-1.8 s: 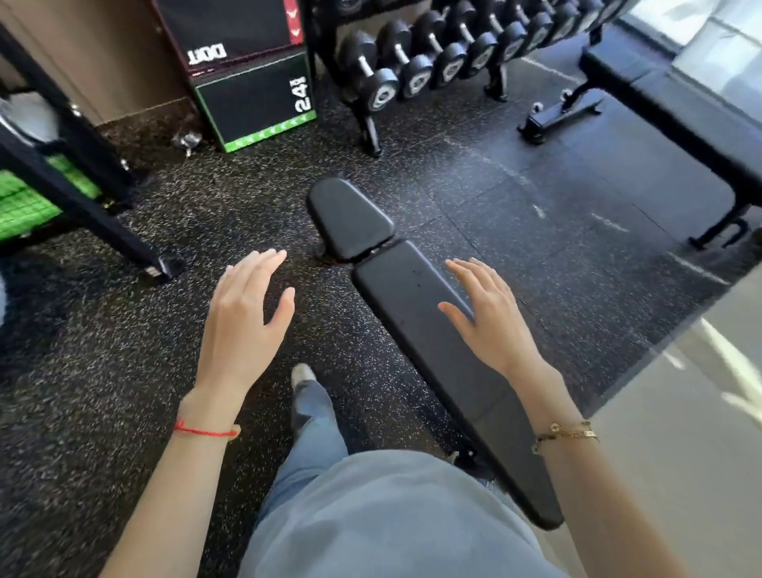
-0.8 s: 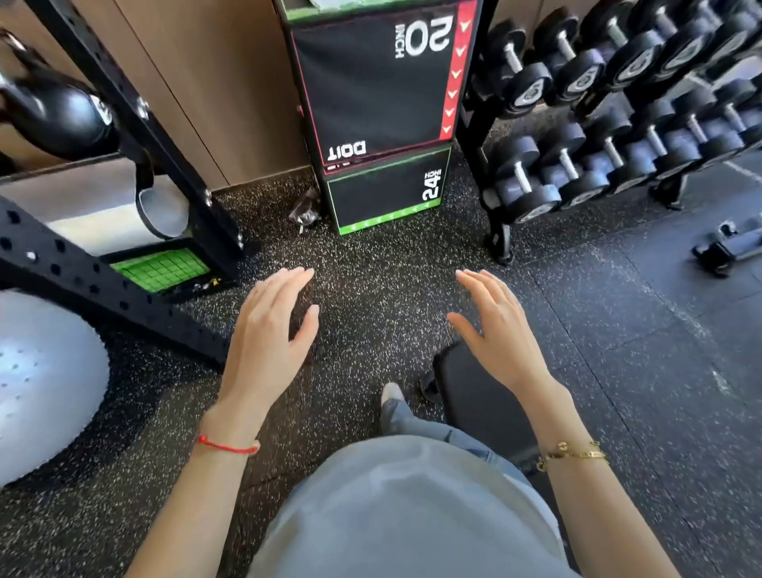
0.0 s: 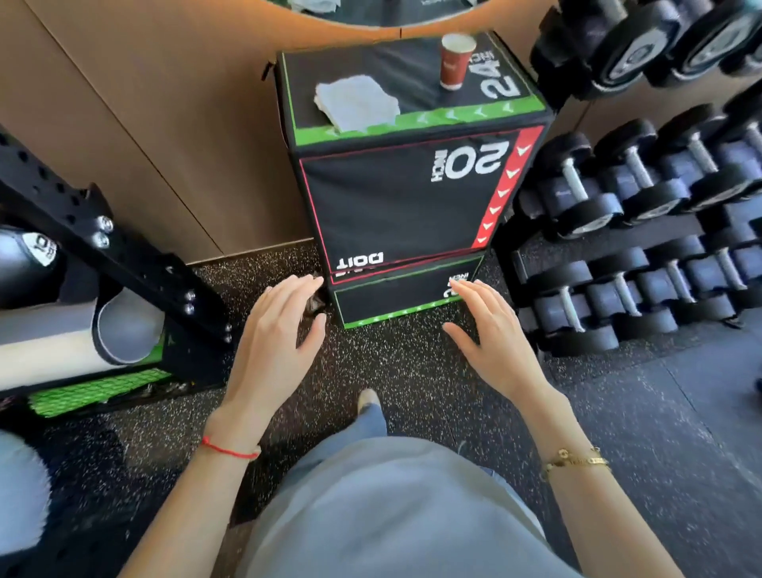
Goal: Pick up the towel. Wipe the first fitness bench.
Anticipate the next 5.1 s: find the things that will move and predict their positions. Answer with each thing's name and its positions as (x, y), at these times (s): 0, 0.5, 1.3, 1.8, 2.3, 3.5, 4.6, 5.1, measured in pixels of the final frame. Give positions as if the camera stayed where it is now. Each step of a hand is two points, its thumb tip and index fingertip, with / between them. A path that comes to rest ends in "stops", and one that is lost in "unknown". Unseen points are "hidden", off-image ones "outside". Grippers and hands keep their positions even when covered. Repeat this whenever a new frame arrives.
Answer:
white towel: (356, 102) (356, 102) (357, 114) (365, 121) (423, 197) outside outside outside
left hand: (317, 316)/(315, 280) (324, 158)/(320, 135) (308, 96)/(301, 83) (308, 89)/(313, 75) (354, 139)/(370, 123) outside outside outside
right hand: (449, 324)/(457, 284) (423, 167)/(428, 137) (340, 116)/(346, 92) (356, 107)/(355, 91) (411, 183)/(427, 163) outside outside outside

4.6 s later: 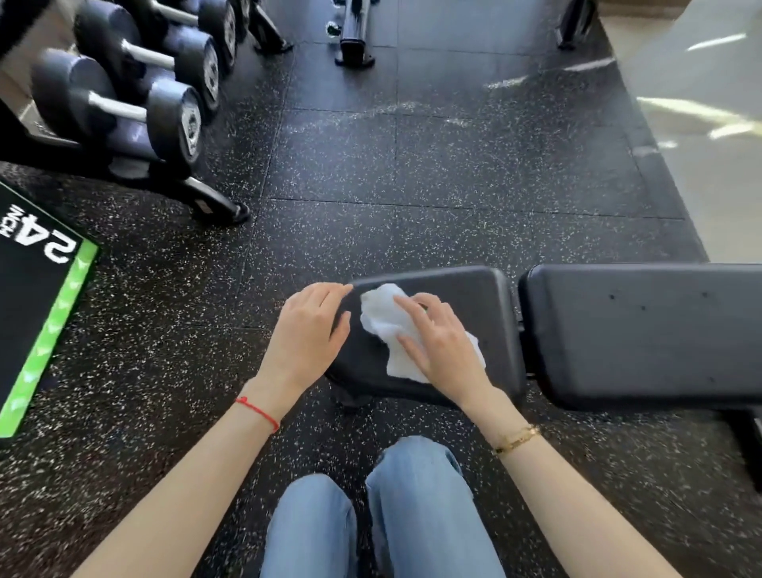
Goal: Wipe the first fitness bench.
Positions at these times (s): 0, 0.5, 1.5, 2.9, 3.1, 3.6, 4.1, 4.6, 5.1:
white towel: (413, 334) (421, 307) (472, 292) (386, 282) (404, 277) (418, 276) (469, 274) (461, 275) (442, 309)
left hand: (344, 314)/(346, 290) (353, 311)/(350, 287) (352, 310)/(353, 285) (331, 295)/(329, 292) (331, 295)/(329, 290) (331, 296)/(330, 290) (344, 298)/(333, 286) (350, 300)/(344, 277) (348, 303)/(351, 282)
right hand: (403, 337)/(404, 301) (396, 312)/(414, 268) (440, 286)/(445, 258) (364, 281)/(354, 273) (374, 272)/(371, 273) (386, 270)/(381, 272) (445, 261)/(455, 277) (434, 261)/(425, 264) (408, 327)/(405, 287)

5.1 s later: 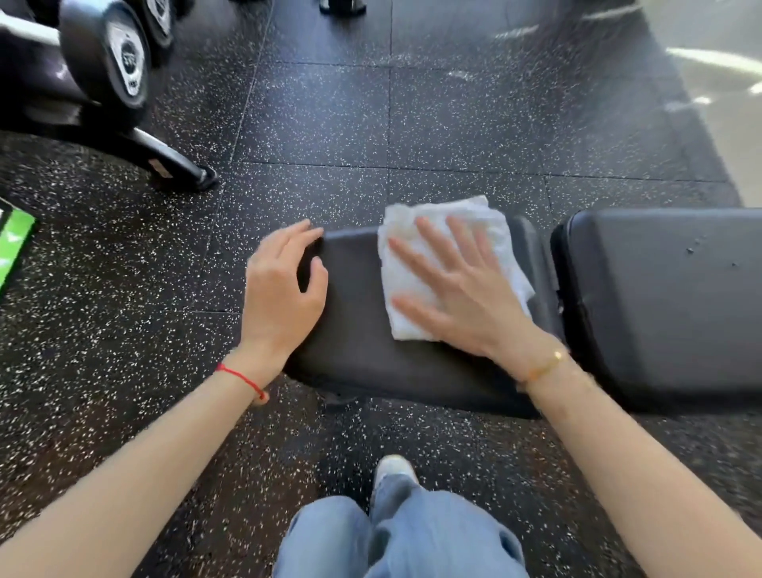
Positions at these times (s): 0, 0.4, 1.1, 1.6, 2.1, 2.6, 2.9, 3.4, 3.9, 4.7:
white towel: (450, 268) (445, 362) (448, 375) (513, 351) (505, 309) (506, 300) (466, 324) (485, 312) (500, 305) (634, 280)
left hand: (314, 261)/(319, 233) (314, 302)/(327, 278) (293, 319)/(317, 287) (318, 317)/(326, 286) (341, 318)/(331, 285) (341, 316)/(333, 289) (337, 313)/(335, 289) (348, 306)/(338, 285) (394, 309)/(378, 285) (553, 295)/(541, 257)
right hand: (401, 295)/(397, 238) (386, 391)/(396, 330) (380, 388)/(405, 335) (465, 342)/(471, 299) (456, 307)/(456, 262) (466, 298)/(465, 254) (421, 340)/(407, 294) (445, 344)/(415, 295) (469, 324)/(447, 303) (596, 295)/(587, 248)

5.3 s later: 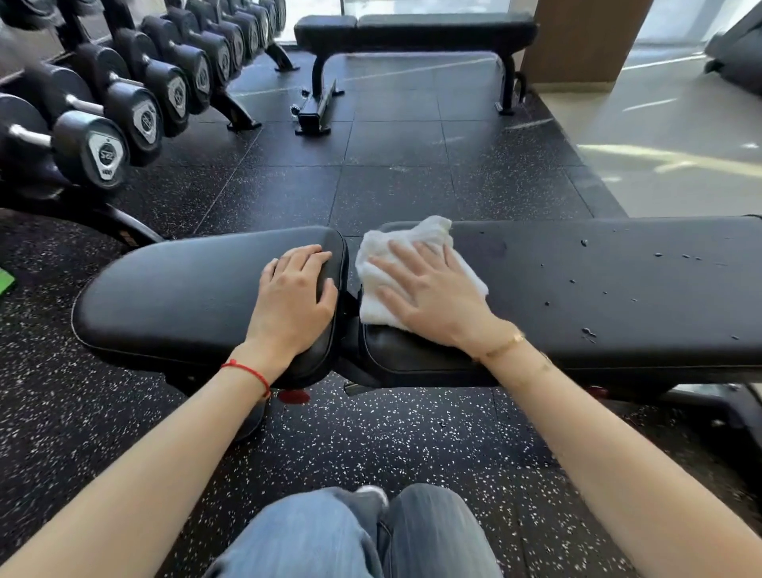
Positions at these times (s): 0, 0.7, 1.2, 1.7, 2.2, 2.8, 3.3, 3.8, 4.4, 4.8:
white towel: (417, 272) (454, 265) (449, 311) (466, 336) (506, 321) (522, 301) (474, 302) (417, 339) (487, 342) (493, 345)
left hand: (327, 280)/(326, 255) (328, 280)/(325, 253) (325, 279)/(325, 257) (338, 282)/(337, 262) (378, 296)/(378, 270) (377, 297)/(376, 270) (377, 297)/(377, 269) (334, 316)/(342, 295) (367, 320)/(372, 300) (392, 312)/(393, 290)
right hand: (382, 286)/(376, 253) (425, 274)/(418, 239) (414, 328)/(404, 284) (429, 353)/(421, 311) (474, 323)/(464, 287) (492, 303)/(479, 269) (445, 313)/(428, 276) (378, 376)/(370, 332) (444, 370)/(453, 320) (450, 378)/(457, 325)

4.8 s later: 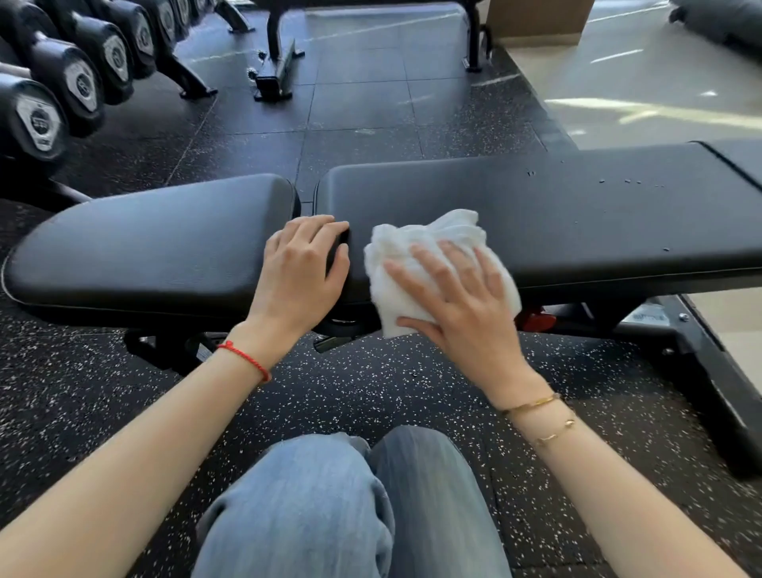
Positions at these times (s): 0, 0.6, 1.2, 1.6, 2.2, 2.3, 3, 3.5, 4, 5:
white towel: (439, 272) (505, 233) (447, 165) (376, 176) (438, 155) (449, 157) (427, 166) (456, 166) (479, 165) (529, 167)
left hand: (340, 247)/(341, 227) (348, 217)/(340, 200) (333, 181)/(326, 169) (336, 201)/(325, 184) (335, 195)/(323, 184) (335, 192)/(326, 183) (366, 195)/(344, 176) (385, 189)/(361, 174) (410, 191)/(389, 169) (414, 181)/(397, 162)
right hand: (400, 307)/(405, 255) (470, 234)/(467, 208) (414, 155)/(411, 163) (342, 168)/(339, 173) (410, 147)/(402, 167) (418, 147)/(413, 169) (397, 158)/(392, 162) (428, 153)/(427, 167) (451, 155)/(447, 165) (504, 180)/(491, 161)

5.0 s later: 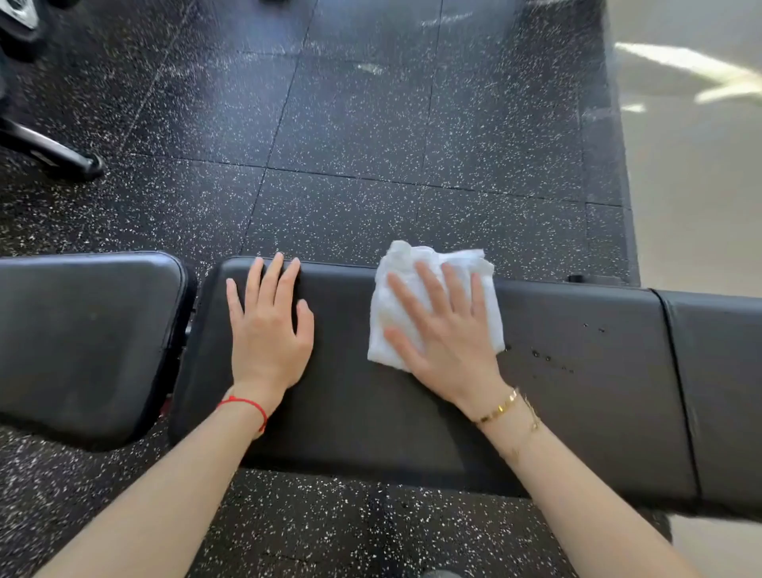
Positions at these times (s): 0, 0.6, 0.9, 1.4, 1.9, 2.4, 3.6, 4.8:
white towel: (433, 305) (437, 402) (444, 436) (443, 459) (467, 465) (566, 486) (587, 355) (572, 360)
left hand: (300, 303)/(293, 263) (316, 324)/(318, 297) (321, 376)/(327, 344) (316, 381)/(328, 349) (319, 380)/(329, 350) (318, 383)/(327, 351) (399, 368)/(397, 330) (397, 368)/(393, 331)
right hand: (394, 325)/(400, 280) (387, 425)/(387, 362) (387, 458)/(400, 388) (384, 475)/(411, 420) (409, 479)/(433, 426) (514, 494)/(541, 437) (547, 358)/(553, 310) (531, 362)/(524, 315)

